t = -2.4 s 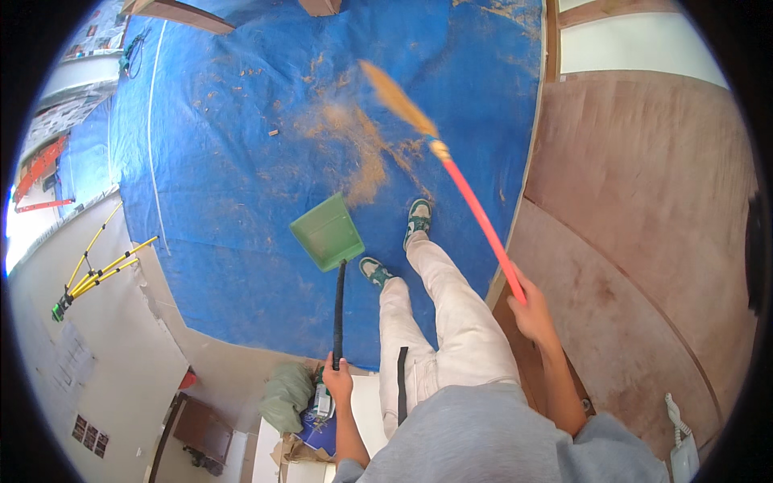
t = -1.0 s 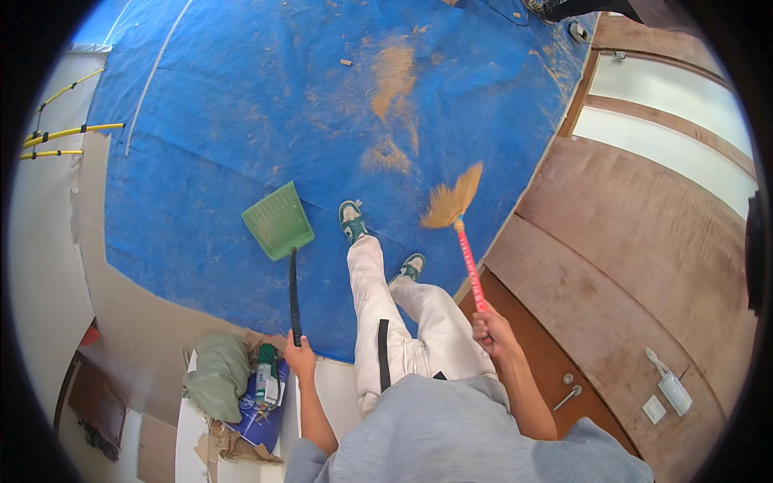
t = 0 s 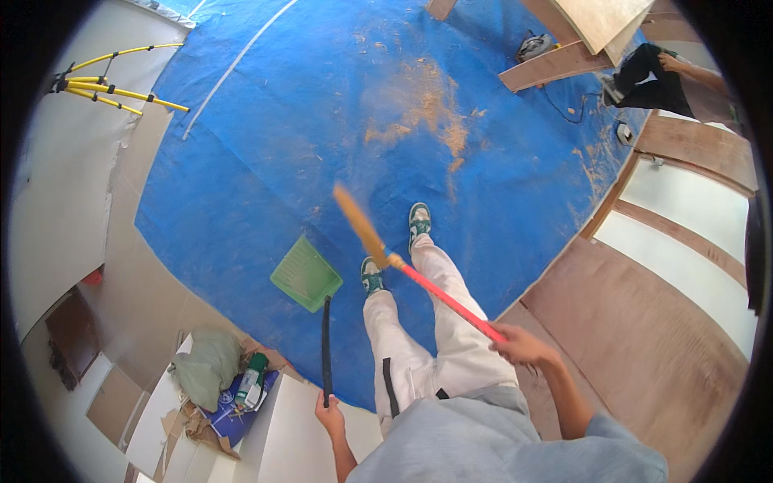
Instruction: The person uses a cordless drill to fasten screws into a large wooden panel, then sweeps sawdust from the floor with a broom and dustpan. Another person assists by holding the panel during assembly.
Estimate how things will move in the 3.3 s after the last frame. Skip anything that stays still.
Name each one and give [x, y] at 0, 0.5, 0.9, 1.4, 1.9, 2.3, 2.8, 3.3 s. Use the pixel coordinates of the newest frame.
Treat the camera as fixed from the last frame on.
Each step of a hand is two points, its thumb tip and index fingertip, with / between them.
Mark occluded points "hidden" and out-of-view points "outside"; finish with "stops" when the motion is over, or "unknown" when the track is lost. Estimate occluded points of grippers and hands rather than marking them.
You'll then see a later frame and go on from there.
straw broom with red handle: [401, 266] [420, 148] [375, 178] [285, 316] [292, 126] [351, 78] [266, 28] [400, 10]
green dustpan with black handle: [316, 284] [302, 292] [303, 304] [278, 369] [236, 311] [213, 216] [184, 113] [165, 13]
left hand: [333, 395]/[324, 389] [348, 401]/[340, 397] [348, 403]/[346, 399] [307, 435]/[313, 433] [262, 390]/[267, 387] [218, 326]/[218, 323] [153, 210]/[154, 214] [137, 52]/[138, 57]
right hand: [492, 346]/[481, 322] [476, 209]/[471, 193] [495, 242]/[479, 220] [327, 314]/[327, 312] [320, 170]/[326, 158] [379, 167]/[392, 149] [297, 55]/[302, 54] [395, 17]/[391, 20]

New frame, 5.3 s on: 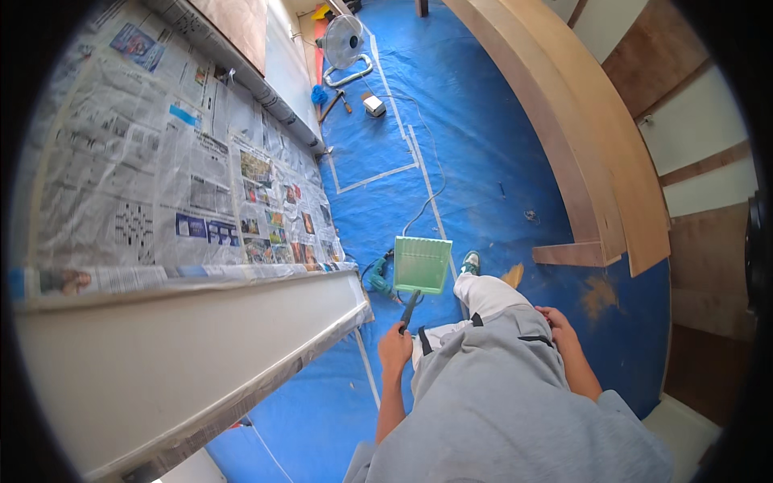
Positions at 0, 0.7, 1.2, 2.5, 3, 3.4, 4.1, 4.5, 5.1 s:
straw broom with red handle: [513, 278] [533, 156] [501, 110] outside outside outside outside outside outside
green dustpan with black handle: [422, 275] [458, 124] [472, 59] outside outside outside outside outside outside
left hand: [407, 333]/[403, 325] [434, 148]/[433, 144] [460, 72]/[468, 65] outside outside outside outside outside outside
right hand: [535, 310]/[536, 312] [559, 191]/[556, 186] [533, 131]/[538, 129] outside outside outside outside outside outside

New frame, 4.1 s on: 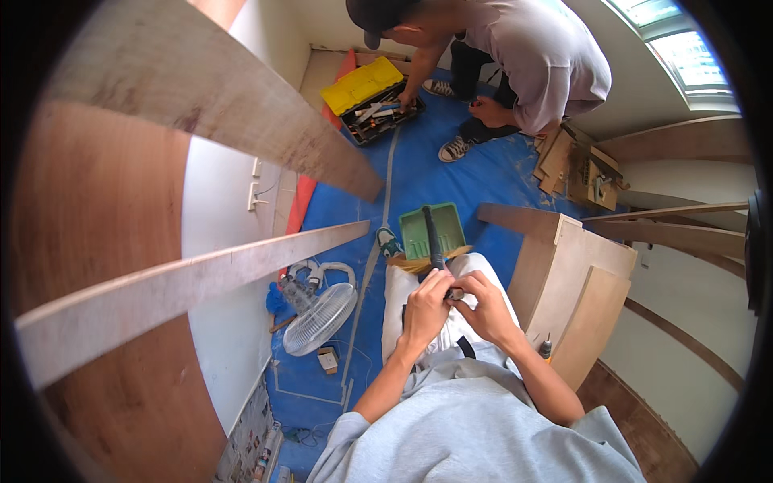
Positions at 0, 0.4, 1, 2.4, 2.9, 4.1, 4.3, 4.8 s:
straw broom with red handle: [432, 268] [419, 224] [400, 210] [392, 212] [397, 225] [389, 206] stops
green dustpan with black handle: [432, 234] [405, 204] [397, 195] [397, 194] [390, 203] [392, 198] stops
left hand: [447, 297]/[452, 281] [415, 217]/[409, 208] [383, 196]/[377, 188] [360, 194]/[355, 195] [371, 222]/[366, 225] [358, 177]/[349, 180] stops
right hand: [454, 304]/[456, 287] [435, 224]/[434, 207] [460, 185]/[462, 178] [404, 137]/[409, 135] [415, 155]/[419, 151] [417, 135]/[422, 128] [416, 130]/[422, 125] [424, 95]/[454, 97]

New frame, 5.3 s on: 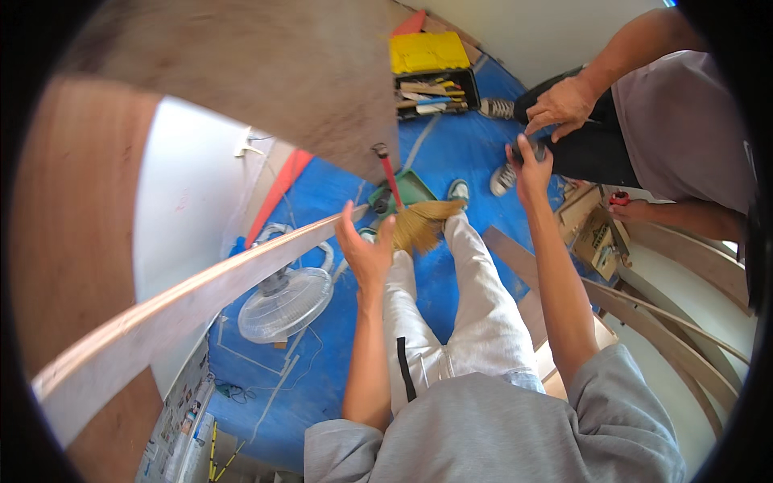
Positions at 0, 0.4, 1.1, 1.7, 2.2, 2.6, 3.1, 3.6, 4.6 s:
roll of black tape: [528, 151] [428, 310] outside outside outside [251, 443] [247, 433] [253, 447] outside
short dark pencil: hidden hidden hidden [325, 413] [325, 413] [325, 413] [325, 413] [321, 479] [408, 474]
left hand: [392, 221]/[356, 205] [378, 375]/[360, 365] outside outside outside [317, 433]/[319, 432] [329, 405]/[331, 405] [325, 471]/[326, 472] [405, 466]/[406, 462]
right hand: [521, 139]/[531, 140] [437, 293]/[427, 289] outside outside outside/[273, 481] [254, 445]/[248, 439] [251, 436]/[242, 428] [255, 449]/[251, 443] outside/[267, 481]

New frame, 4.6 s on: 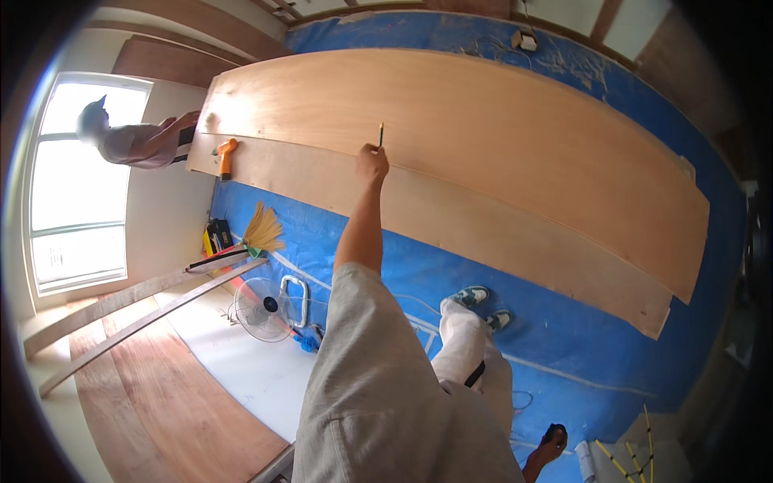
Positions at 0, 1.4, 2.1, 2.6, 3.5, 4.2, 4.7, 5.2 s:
roll of black tape: [556, 436] [496, 408] [604, 467] hidden hidden hidden hidden hidden
left hand: [381, 149]/[375, 151] [439, 313]/[445, 298] [615, 464]/[618, 461] unknown
right hand: [560, 431]/[564, 431] [500, 403]/[503, 399] [605, 467]/[604, 459] unknown

